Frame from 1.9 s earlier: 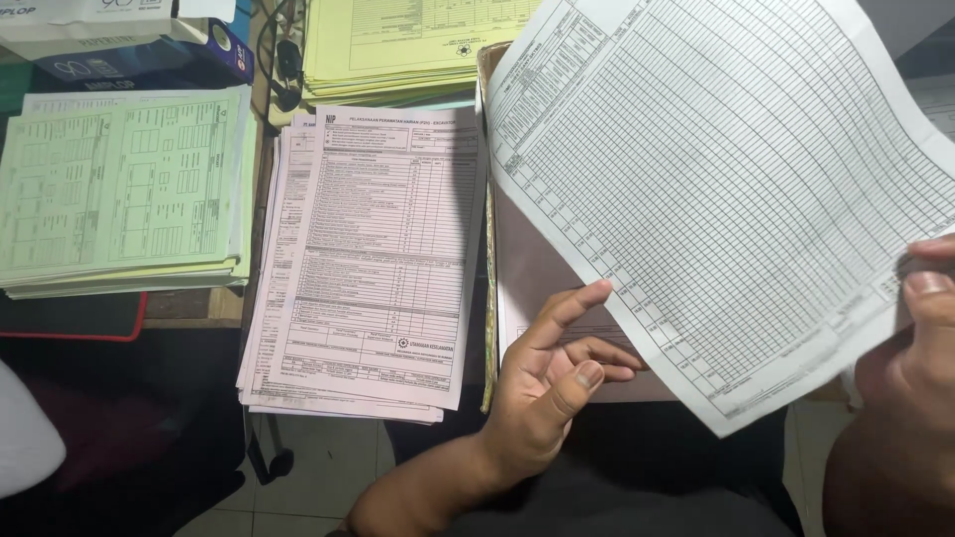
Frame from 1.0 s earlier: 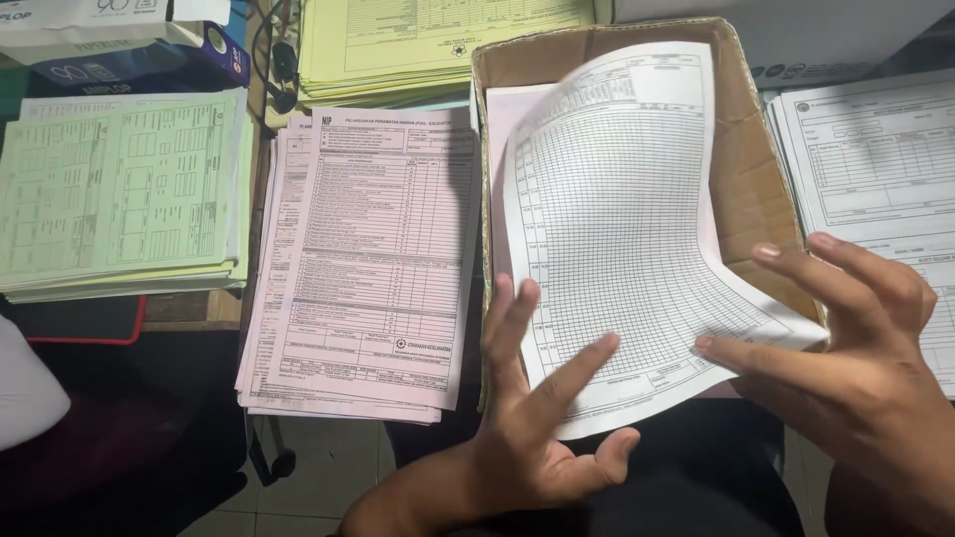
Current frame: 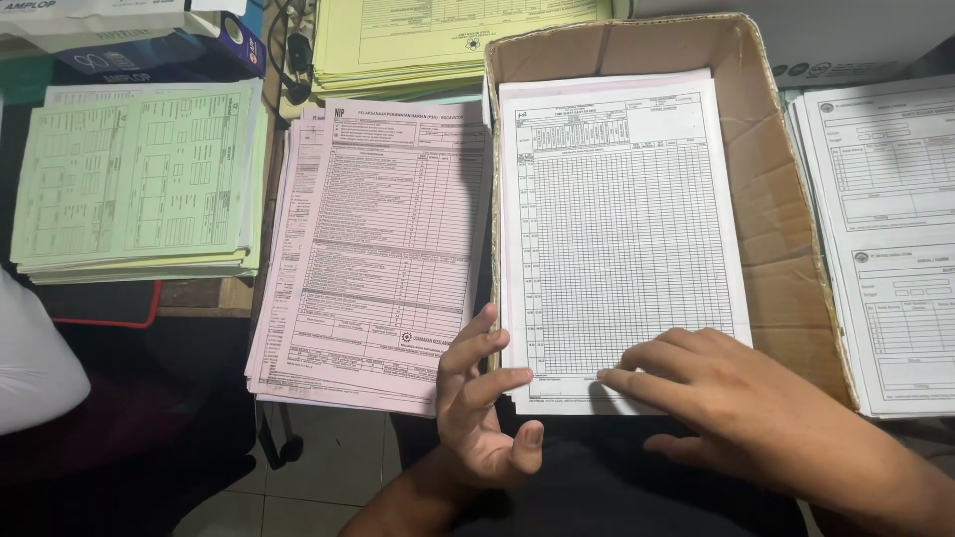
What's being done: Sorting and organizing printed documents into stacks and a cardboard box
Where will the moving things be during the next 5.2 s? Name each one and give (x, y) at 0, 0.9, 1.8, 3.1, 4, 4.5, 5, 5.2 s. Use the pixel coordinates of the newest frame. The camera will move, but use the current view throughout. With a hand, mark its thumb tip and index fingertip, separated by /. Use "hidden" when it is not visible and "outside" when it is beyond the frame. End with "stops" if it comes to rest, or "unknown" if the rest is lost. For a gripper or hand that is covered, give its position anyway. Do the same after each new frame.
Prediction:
pink checklist form: (394, 251) (394, 251) (394, 251) (394, 251) (486, 237) (631, 259) (635, 277) (634, 275)
left hand: (528, 426)/(523, 386) (445, 365)/(438, 260) (451, 390)/(482, 276) (461, 321)/(452, 270) (497, 377)/(487, 369) (711, 496)/(726, 394) (682, 478)/(738, 365) (662, 437)/(730, 347)
right hand: (649, 444)/(604, 377) (594, 417)/(564, 390) unknown

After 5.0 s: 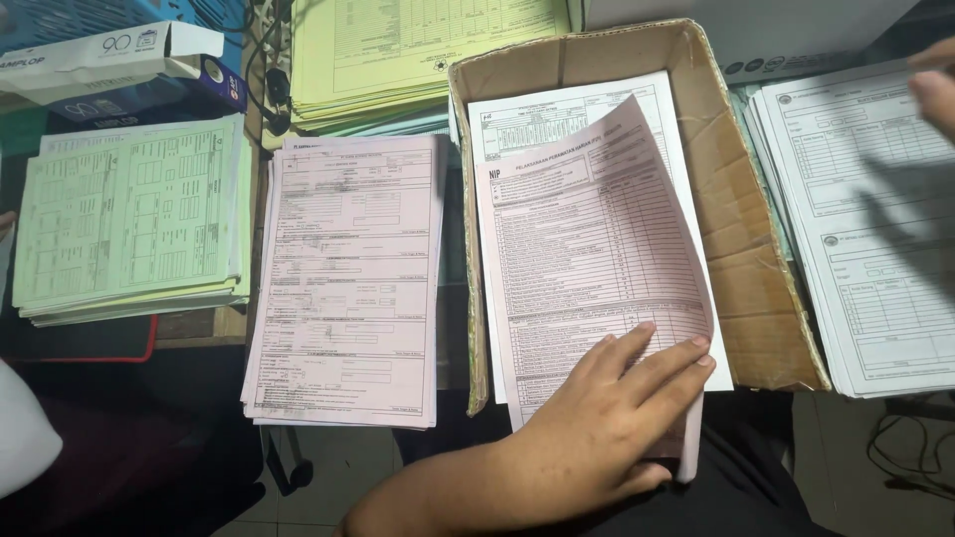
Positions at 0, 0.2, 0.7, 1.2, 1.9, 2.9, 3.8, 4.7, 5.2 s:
pink checklist form: (597, 291) (599, 290) (616, 282) (618, 253) (614, 224) (609, 224) (608, 224) (594, 238) (589, 241)
white two-table form with round seal: (888, 216) (888, 216) (888, 216) (888, 216) (888, 216) (888, 216) (914, 214) (896, 219) (785, 234)
left hand: (666, 484)/(707, 369) (647, 445)/(699, 351) (635, 412)/(711, 356) (628, 418)/(679, 349) (634, 400)/(651, 334) (631, 402)/(647, 333) (635, 406)/(646, 333) (633, 400)/(628, 333) (642, 431)/(619, 330)
right hand: (860, 74)/(857, 62) (815, 101)/(830, 85) (774, 138)/(811, 74) (777, 143)/(810, 65) (818, 279)/(861, 243) (799, 274)/(838, 279) (820, 274)/(852, 298) (868, 261)/(875, 290) unknown

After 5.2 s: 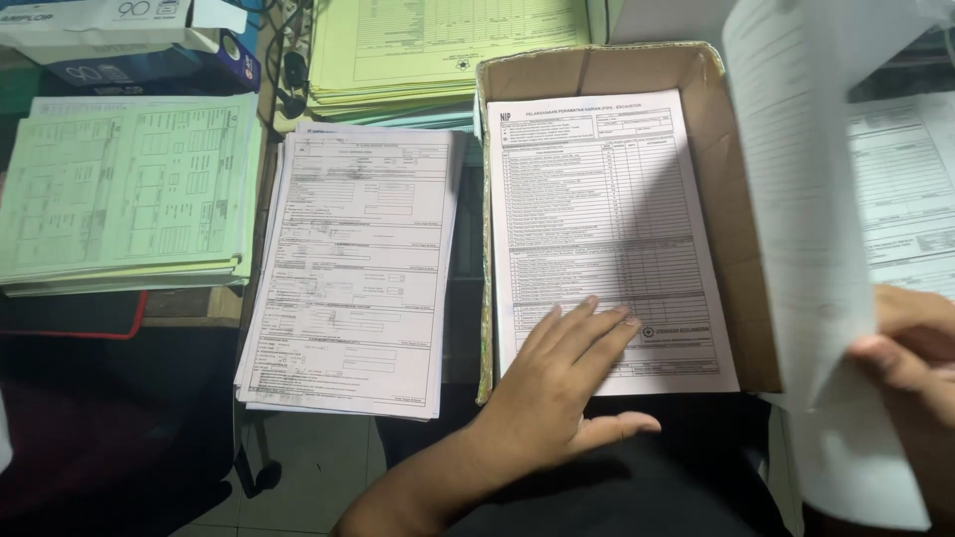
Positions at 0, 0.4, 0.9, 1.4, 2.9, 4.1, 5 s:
pink checklist form: (604, 239) (516, 231) hidden hidden hidden hidden hidden
white two-table form with round seal: (789, 242) (655, 246) (613, 230) (613, 246) (595, 241) stops
white two-table form with oval-loop logo: (910, 224) (910, 224) (910, 224) (910, 224) (910, 224) (910, 224) (836, 221)
left hand: (649, 424)/(630, 327) (582, 409)/(591, 355) (573, 345)/(526, 413) (546, 331)/(555, 385) (485, 388)/(486, 315) (436, 318)/(414, 279) (409, 318)/(408, 298)

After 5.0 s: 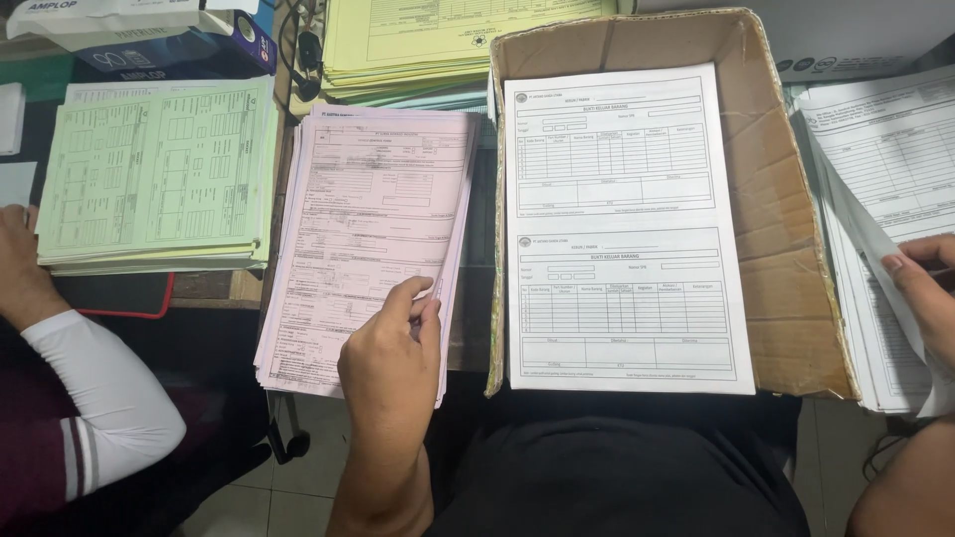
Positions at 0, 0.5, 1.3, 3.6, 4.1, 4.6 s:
pink form with smudged sections: (376, 251) (375, 250) (375, 245) (401, 214) (607, 256) (625, 230)
white two-table form with oval-loop logo: (895, 209) (891, 207) (873, 208) hidden hidden (819, 270)
left hand: (428, 304)/(427, 283) (430, 305)/(405, 322) (441, 313)/(429, 290) (416, 348)/(380, 332) (682, 420)/(683, 425) (668, 389)/(688, 388)
right hand: (888, 257)/(890, 257) (892, 259)/(895, 258) (870, 265)/(877, 260) unknown

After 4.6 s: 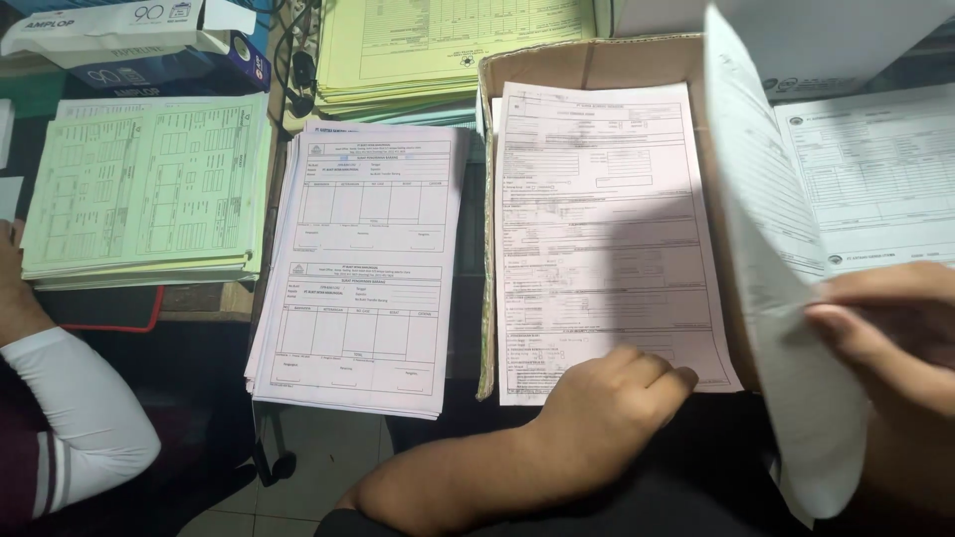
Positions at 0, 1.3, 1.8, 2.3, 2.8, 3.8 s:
pink form with smudged sections: (609, 239) (508, 282) (508, 282) hidden hidden hidden
white two-table form with oval-loop logo: (783, 268) (635, 244) (617, 231) (607, 229) stops
left hand: (653, 390)/(672, 389) (530, 320)/(578, 288) (621, 445)/(633, 399) (620, 444)/(611, 424) (478, 402)/(460, 367) (526, 349)/(483, 273)
right hand: (810, 290)/(809, 272) (786, 372)/(710, 335) (743, 320)/(713, 293) (665, 380)/(634, 352) (877, 338)/(872, 277) (795, 250)/(840, 231)

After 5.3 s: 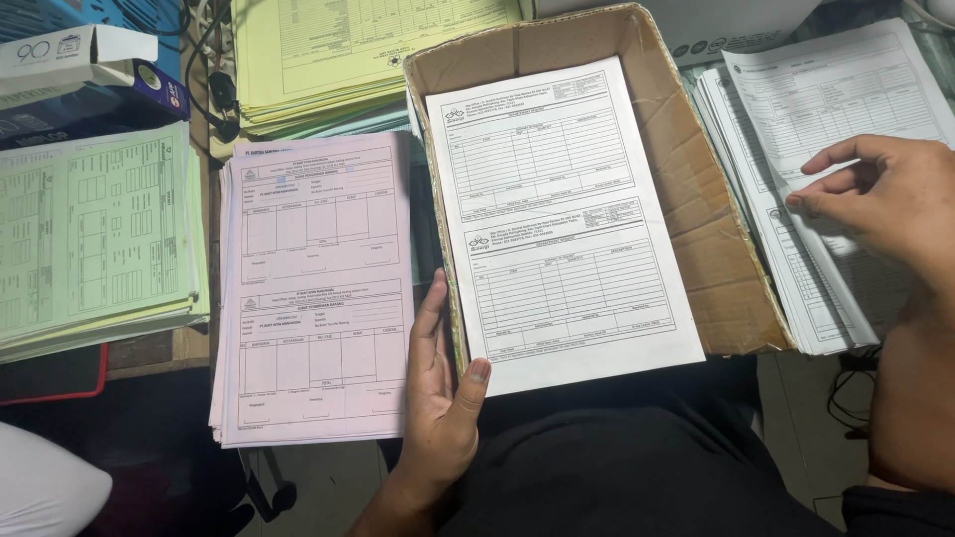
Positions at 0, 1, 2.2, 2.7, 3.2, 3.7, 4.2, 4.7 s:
white two-table form with round seal: (851, 172) (833, 183) (833, 183) (833, 183) (837, 187) (840, 186) (839, 190) (836, 194)
right hand: (789, 196)/(804, 174) (775, 215)/(775, 194) (803, 66)/(787, 43) (806, 61)/(809, 44) (785, 62)/(806, 48) (811, 43)/(798, 35) (812, 49)/(796, 45) (794, 67)/(803, 54)

